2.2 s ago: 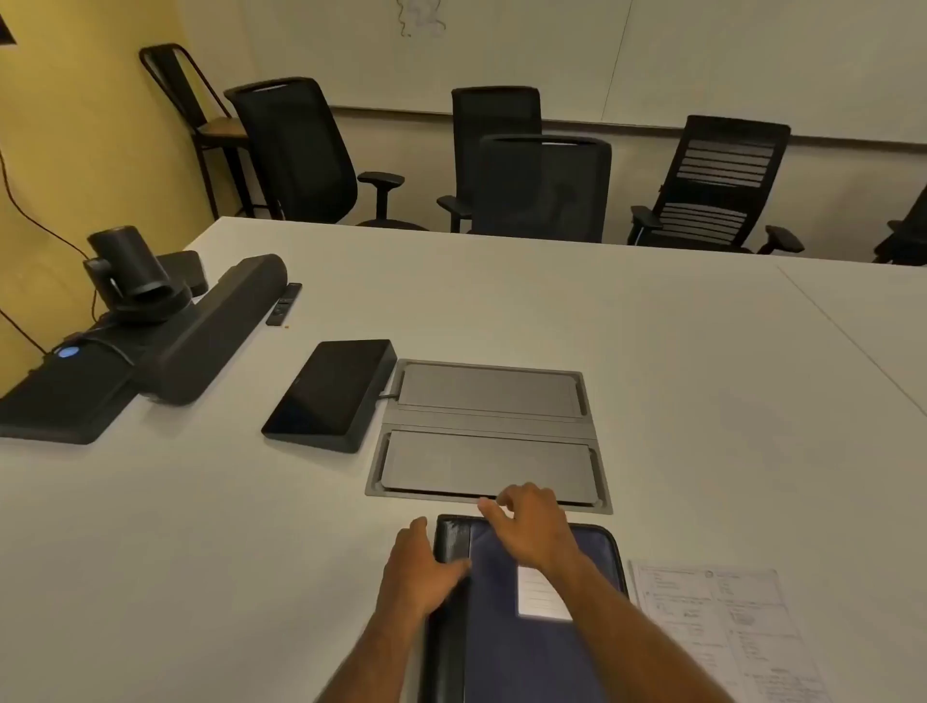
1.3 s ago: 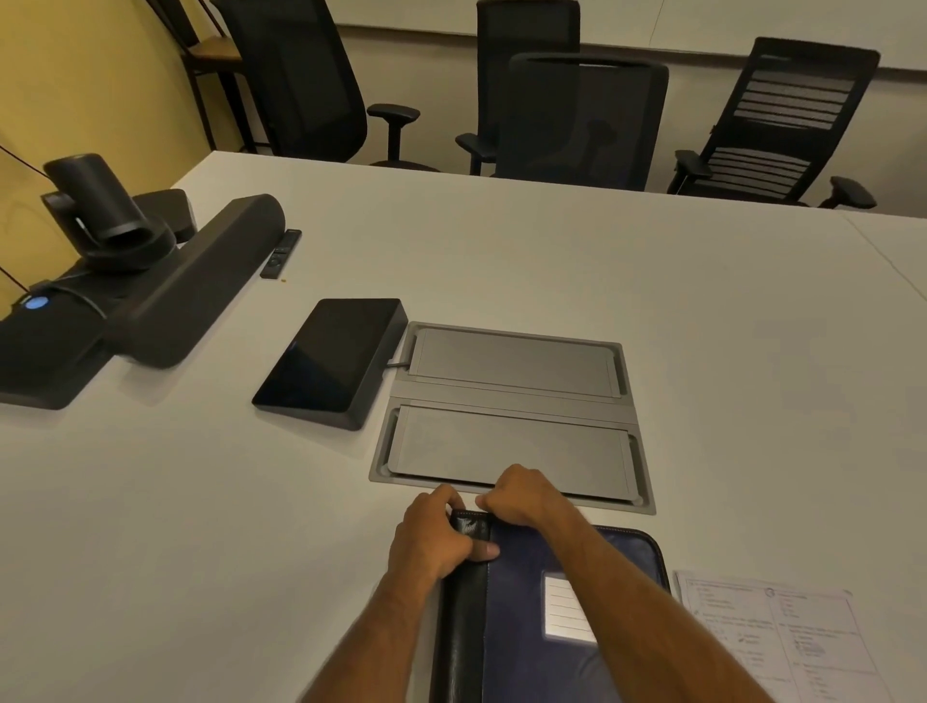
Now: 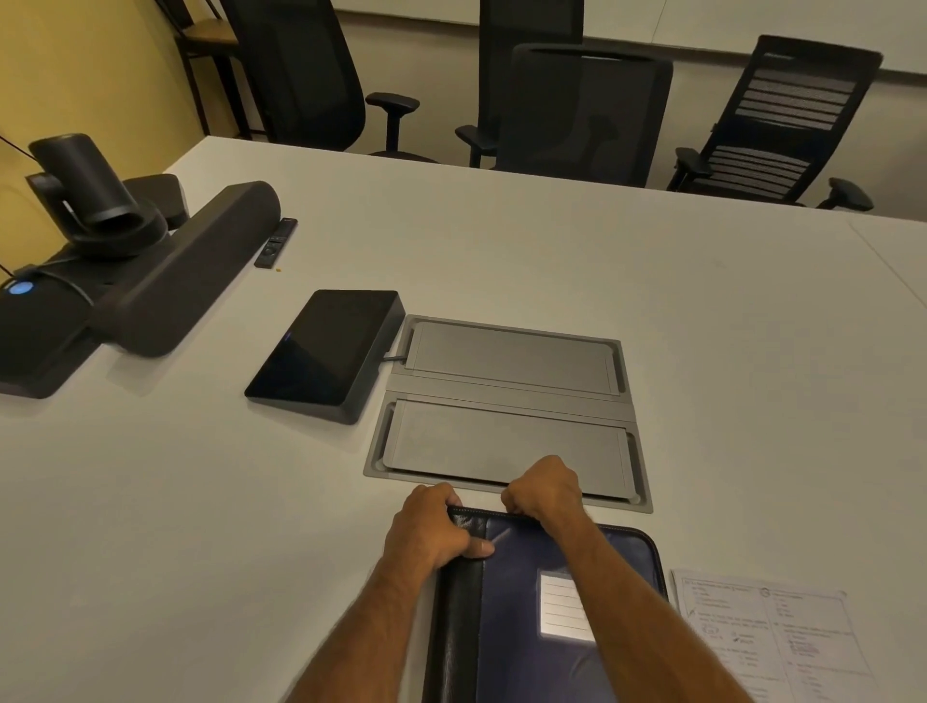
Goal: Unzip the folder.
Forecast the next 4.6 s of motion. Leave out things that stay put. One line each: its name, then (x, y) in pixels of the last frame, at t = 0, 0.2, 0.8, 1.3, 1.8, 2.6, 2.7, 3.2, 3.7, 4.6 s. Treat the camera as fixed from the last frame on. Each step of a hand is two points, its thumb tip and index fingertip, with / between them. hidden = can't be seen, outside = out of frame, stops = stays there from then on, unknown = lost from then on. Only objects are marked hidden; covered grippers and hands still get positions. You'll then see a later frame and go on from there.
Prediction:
navy blue zippered folder: (543, 635) (541, 633) (548, 633) (556, 642) (550, 645) (546, 651) (546, 655) (550, 671) (548, 672) outside
left hand: (494, 547)/(461, 512) (495, 548)/(461, 515) (494, 547)/(461, 513) (549, 586)/(537, 497) (575, 608)/(587, 514) (572, 606)/(583, 510) (572, 607)/(583, 510) (570, 605)/(583, 508) (567, 600)/(576, 503) outside
right hand: (505, 505)/(516, 498) (538, 509)/(548, 502) (618, 515)/(635, 509) (640, 528)/(650, 534) (660, 545)/(637, 539) (675, 580)/(675, 588) (678, 603)/(679, 612) (692, 693)/outside outside outside

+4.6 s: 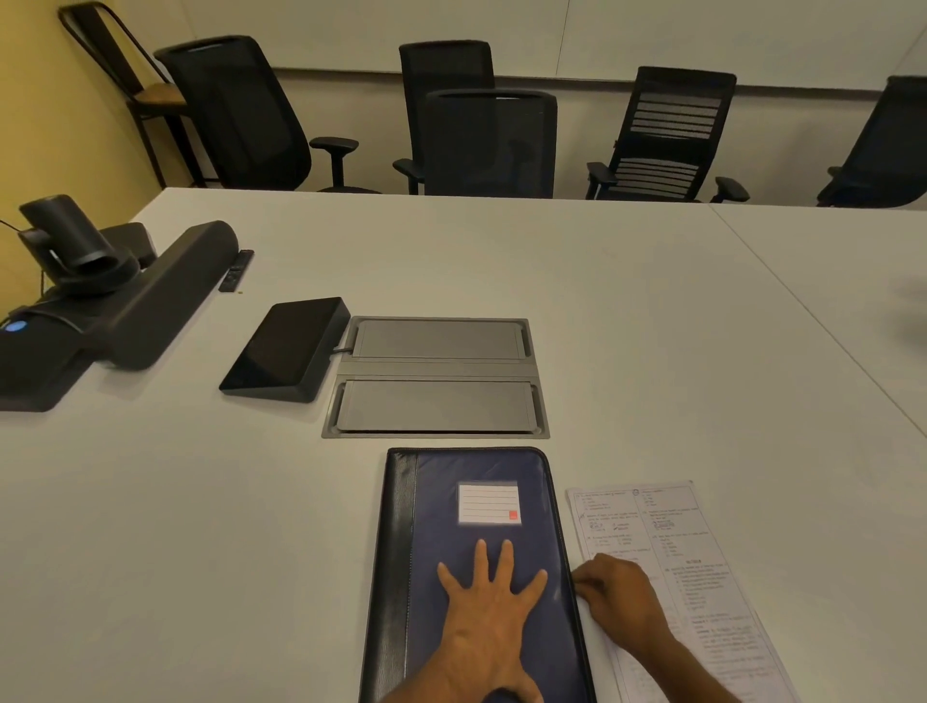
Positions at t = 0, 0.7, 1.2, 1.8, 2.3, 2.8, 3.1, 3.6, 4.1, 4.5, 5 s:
navy blue zippered folder: (475, 583) (475, 591) (478, 599) (476, 601) (478, 610) (476, 610) (475, 609) (475, 614) (473, 612) stops
left hand: (530, 695)/(540, 569) outside/(541, 574) outside/(542, 574) outside/(529, 600) outside/(516, 660) outside/(514, 683) outside/(511, 686) outside outside outside outside
right hand: (580, 584)/(569, 583) (590, 630)/(581, 634) outside outside/(643, 670) outside outside outside outside outside outside outside

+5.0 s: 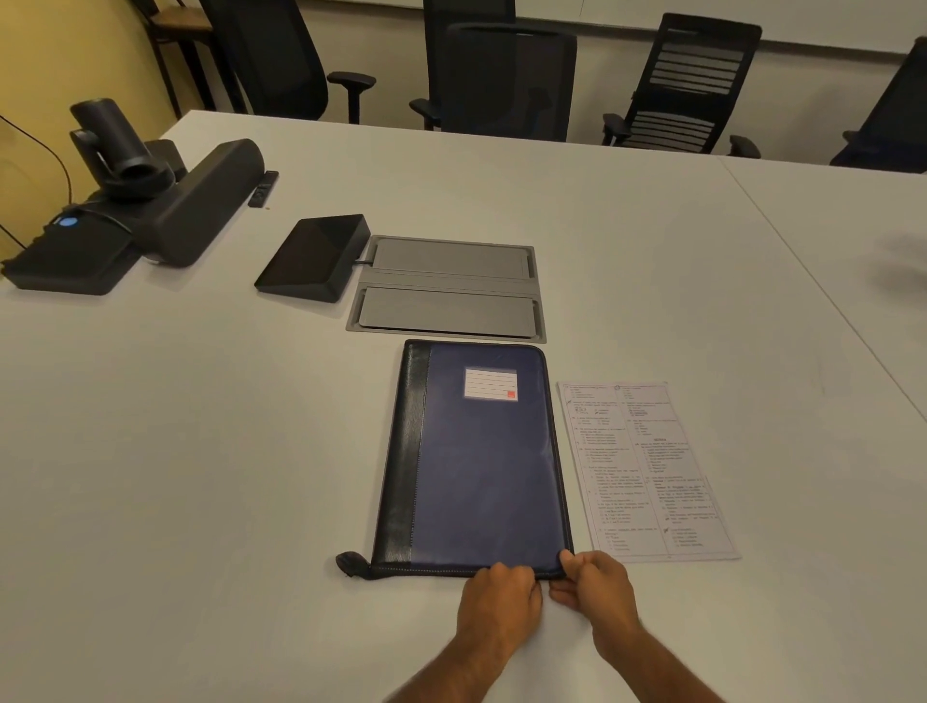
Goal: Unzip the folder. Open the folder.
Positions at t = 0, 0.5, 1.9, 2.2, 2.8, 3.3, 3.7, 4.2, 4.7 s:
navy blue zippered folder: (474, 454) (474, 455) (479, 454) (478, 454) (477, 455) (478, 455) (479, 455) (458, 441) (433, 453)
left hand: (537, 576)/(524, 581) (505, 574)/(494, 580) (396, 573)/(388, 581) (395, 576)/(386, 587) (347, 600)/(332, 616) (340, 584)/(348, 589) (363, 572)/(339, 587) (488, 429)/(458, 399) (365, 404)/(361, 371)
right hand: (567, 557)/(566, 573) (567, 555)/(568, 571) (558, 554)/(565, 569) (556, 550)/(560, 565) (557, 550)/(565, 568) (558, 549)/(563, 566) (555, 544)/(571, 566) (477, 520)/(487, 503) (464, 522)/(485, 480)

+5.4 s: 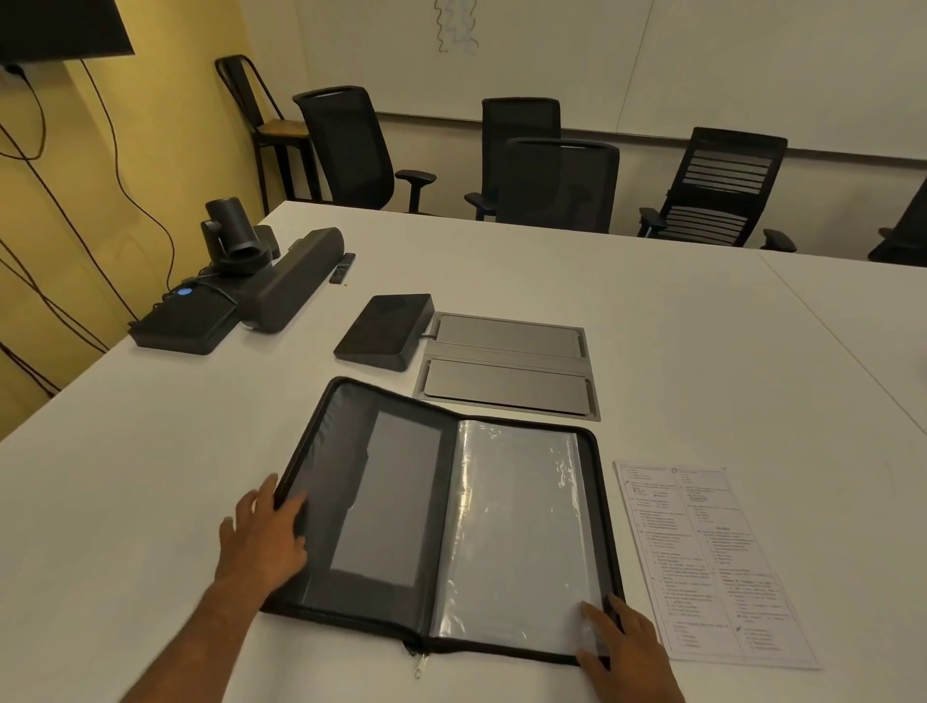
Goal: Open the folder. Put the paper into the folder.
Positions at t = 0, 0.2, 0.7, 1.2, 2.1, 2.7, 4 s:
printed sheet of paper: (707, 555) (707, 555) (707, 555) (707, 555) (701, 550) (708, 550) (741, 491)
left hand: (300, 535)/(299, 485) (313, 572)/(317, 519) (325, 548)/(318, 520) (458, 496)/(447, 473) (691, 547)/(656, 540) (672, 549)/(659, 533) (662, 486)/(635, 465)
right hand: (570, 649)/(579, 594) (569, 649)/(579, 593) (571, 644)/(581, 591) (656, 582)/(678, 561) (710, 574)/(771, 570) (712, 575)/(766, 565) (777, 510)/(770, 503)

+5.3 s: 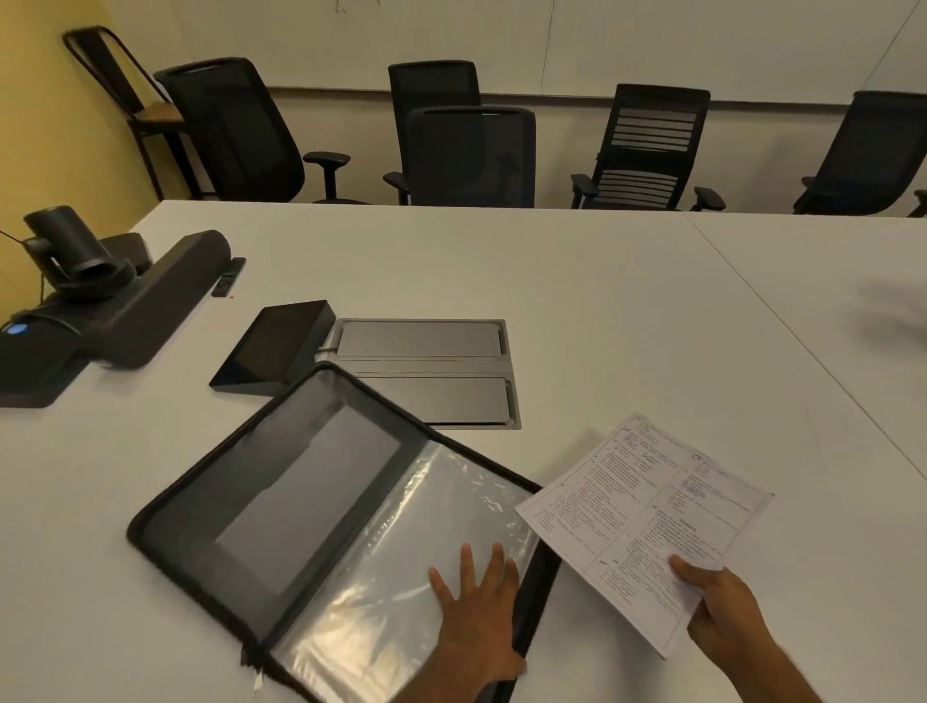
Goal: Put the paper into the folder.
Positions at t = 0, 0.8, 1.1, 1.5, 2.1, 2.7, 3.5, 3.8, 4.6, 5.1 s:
navy blue zippered folder: (355, 533) (400, 512) (394, 513) (398, 515) (396, 521) (397, 519) stops
printed sheet of paper: (647, 522) (653, 553) (656, 578) (674, 607) (670, 618) (626, 553) (625, 553) (624, 553) (591, 569) (548, 573)
left hand: (517, 672)/(510, 564) outside/(440, 643) outside/(441, 634) (427, 657)/(442, 630) (453, 616)/(447, 614) (457, 623)/(453, 605) (496, 637)/(498, 620) (501, 662)/(505, 625) (515, 665)/(515, 629) (501, 669)/(506, 634)
right hand: (669, 568)/(674, 530) (649, 616)/(671, 594) (648, 640)/(673, 622) (663, 673)/(691, 653) (671, 676)/(699, 660) (625, 600)/(653, 578) (610, 598)/(637, 599) (608, 600)/(638, 600) (563, 608)/(597, 595) (641, 610)/(661, 604)

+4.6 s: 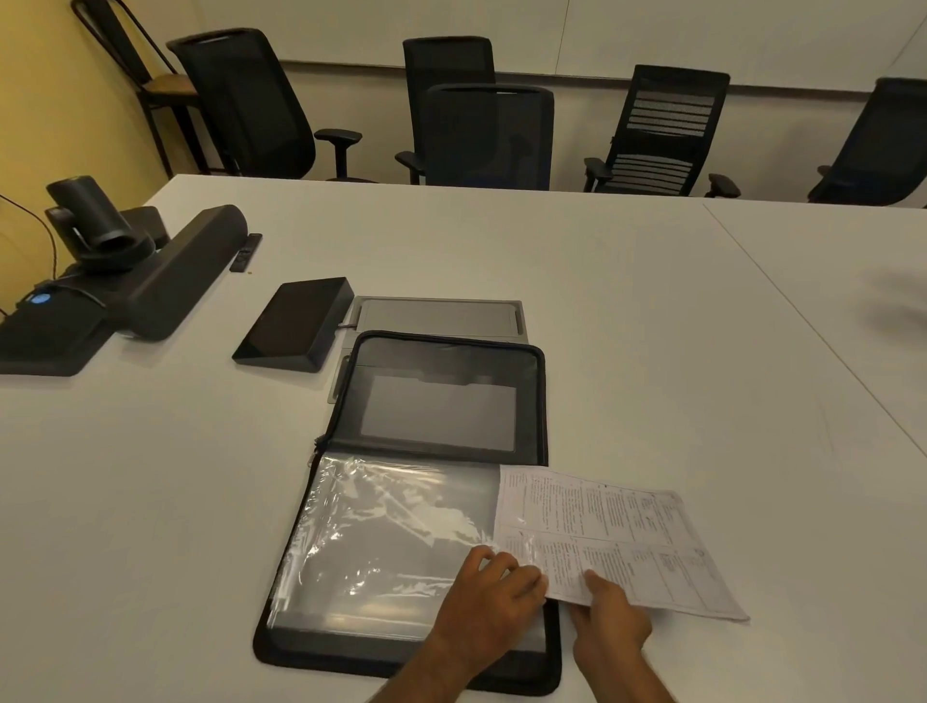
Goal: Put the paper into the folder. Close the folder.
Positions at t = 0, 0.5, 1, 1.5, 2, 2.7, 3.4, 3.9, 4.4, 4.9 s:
navy blue zippered folder: (427, 480) (428, 480) (427, 482) (427, 479) (429, 480) (428, 484) (433, 462) (434, 458) (426, 473) (420, 539)
printed sheet of paper: (608, 541) (566, 544) (476, 533) (414, 533) (409, 549) stops
left hand: (538, 625)/(539, 592) (524, 629)/(530, 597) (528, 617)/(534, 599) (527, 638)/(534, 622) (345, 523)/(298, 505) (346, 540)/(301, 524) (342, 385)/(320, 401) (345, 368)/(322, 392) (286, 382)/(309, 397) (284, 461)/(287, 469)
right hand: (583, 575)/(615, 564) (658, 579)/(675, 574) (573, 578)/(576, 555) (529, 561)/(511, 562) (513, 565)/(508, 572) (519, 577)/(537, 578) (542, 410)/(548, 430) (545, 396)/(532, 414) (590, 415)/(557, 428) (564, 486)/(555, 486)

